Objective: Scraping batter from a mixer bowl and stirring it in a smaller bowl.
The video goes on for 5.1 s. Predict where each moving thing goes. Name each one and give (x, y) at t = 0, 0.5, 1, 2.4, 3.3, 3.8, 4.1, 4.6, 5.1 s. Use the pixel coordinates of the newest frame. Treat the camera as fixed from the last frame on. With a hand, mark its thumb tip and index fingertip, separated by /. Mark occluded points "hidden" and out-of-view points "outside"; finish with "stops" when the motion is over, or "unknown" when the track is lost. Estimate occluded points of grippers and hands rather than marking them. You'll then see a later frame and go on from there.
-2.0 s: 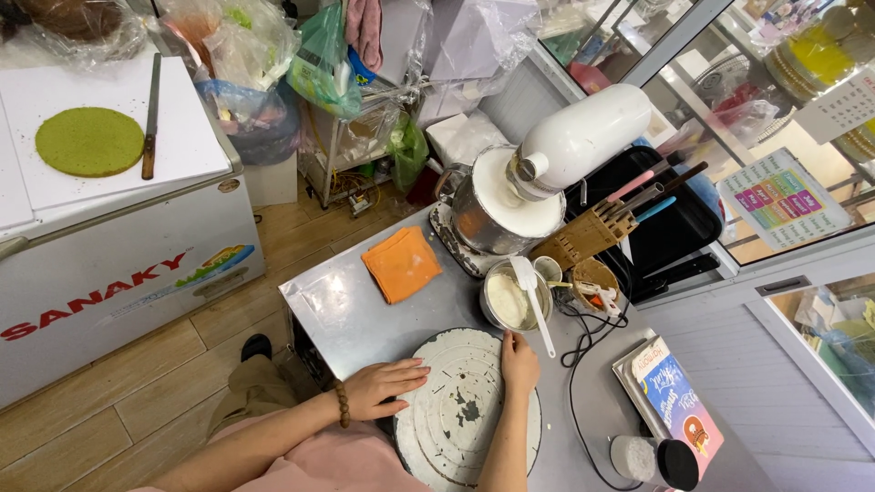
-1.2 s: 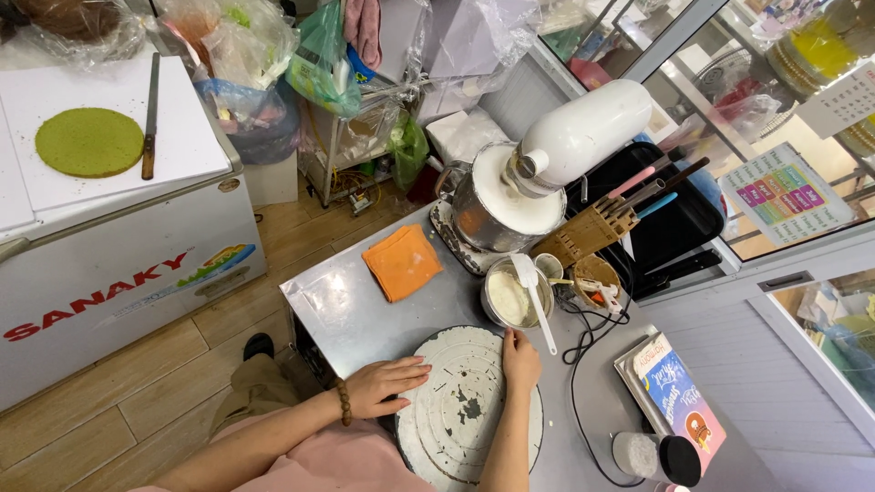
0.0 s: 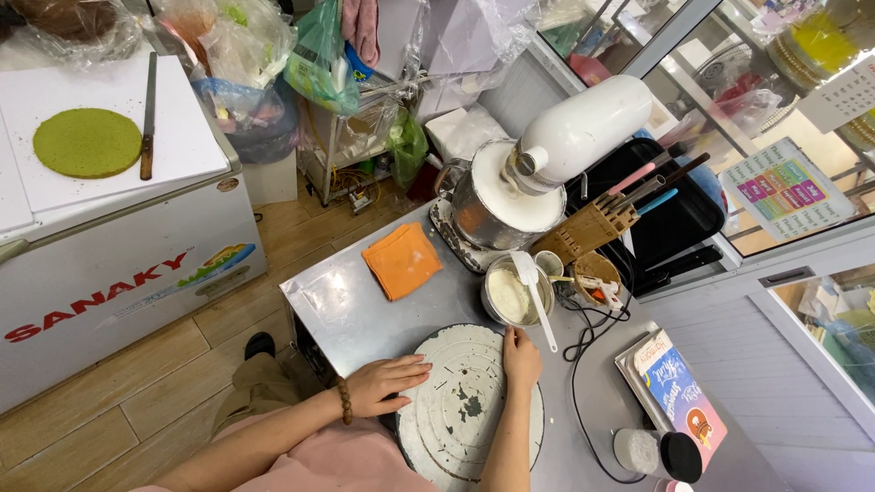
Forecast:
white plastic spatula: (535, 297) (535, 297) (535, 297) (603, 239) (535, 241) (577, 239) (566, 229) (546, 243) (524, 257)
right hand: (510, 326)/(512, 330) (508, 327)/(512, 330) (509, 326)/(511, 330) (615, 267)/(617, 259) (565, 264)/(546, 266) (595, 261)/(586, 261) (547, 257)/(569, 250) (547, 288)/(554, 262) (546, 316)/(549, 297)

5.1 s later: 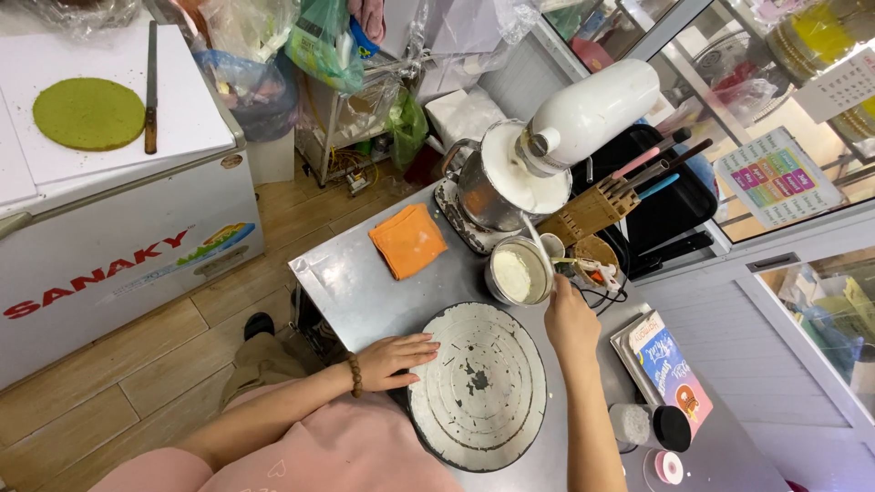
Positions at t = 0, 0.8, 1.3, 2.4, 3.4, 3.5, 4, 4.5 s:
white plastic spatula: (533, 236) (524, 197) (507, 207) (526, 212) (541, 224) (542, 233) (591, 244) (542, 215)
right hand: (555, 294)/(557, 276) (530, 203)/(528, 204) (535, 235)/(517, 239) (534, 250)/(534, 231) (546, 257)/(537, 265) (550, 268)/(540, 278) (598, 289)/(602, 277) (557, 235)/(561, 235)

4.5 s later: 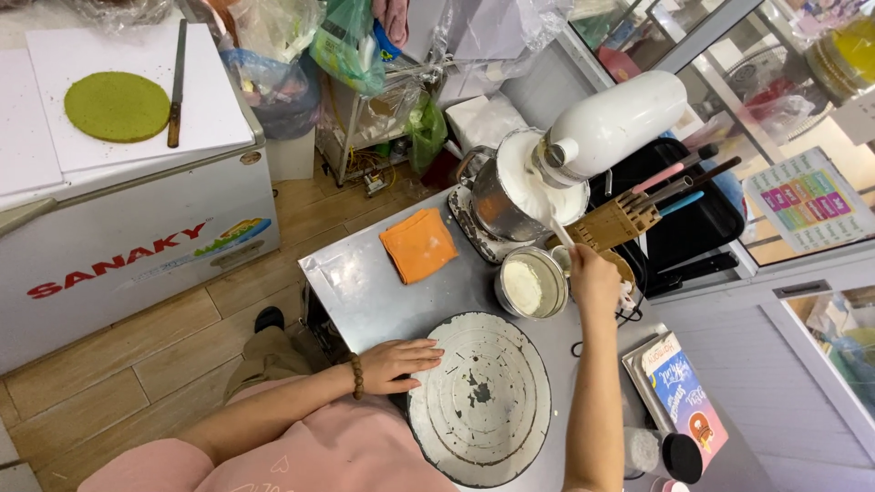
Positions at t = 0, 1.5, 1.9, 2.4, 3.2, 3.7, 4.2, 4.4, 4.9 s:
white plastic spatula: (556, 227) (580, 264) (541, 241) (541, 282) (544, 286) (542, 286) (543, 285) (540, 283) (569, 212)
right hand: (571, 248)/(575, 249) (555, 291)/(551, 279) (530, 281)/(524, 273) (527, 314)/(519, 307) (523, 316)/(515, 317) (523, 315)/(515, 318) (522, 314)/(515, 318) (523, 312)/(515, 315) (590, 238)/(590, 225)

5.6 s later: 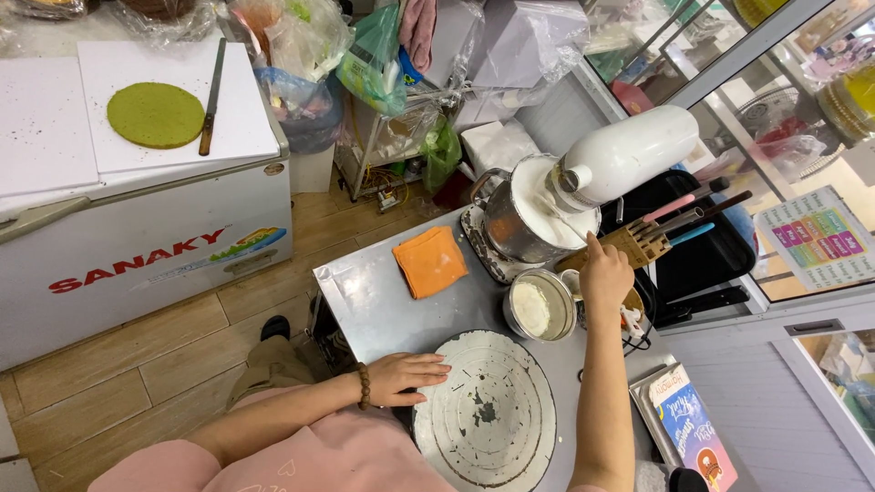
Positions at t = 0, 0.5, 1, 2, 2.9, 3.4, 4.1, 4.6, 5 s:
white plastic spatula: (569, 225) (573, 235) (571, 238) (555, 250) (614, 263) (597, 238) (566, 248) (561, 218) (547, 260)
right hand: (598, 256)/(590, 234) (608, 273)/(602, 251) (601, 272)/(597, 254) (556, 299)/(560, 279) (625, 294)/(629, 278) (617, 261)/(617, 259) (581, 261)/(580, 258) (581, 257)/(581, 246) (542, 302)/(550, 284)

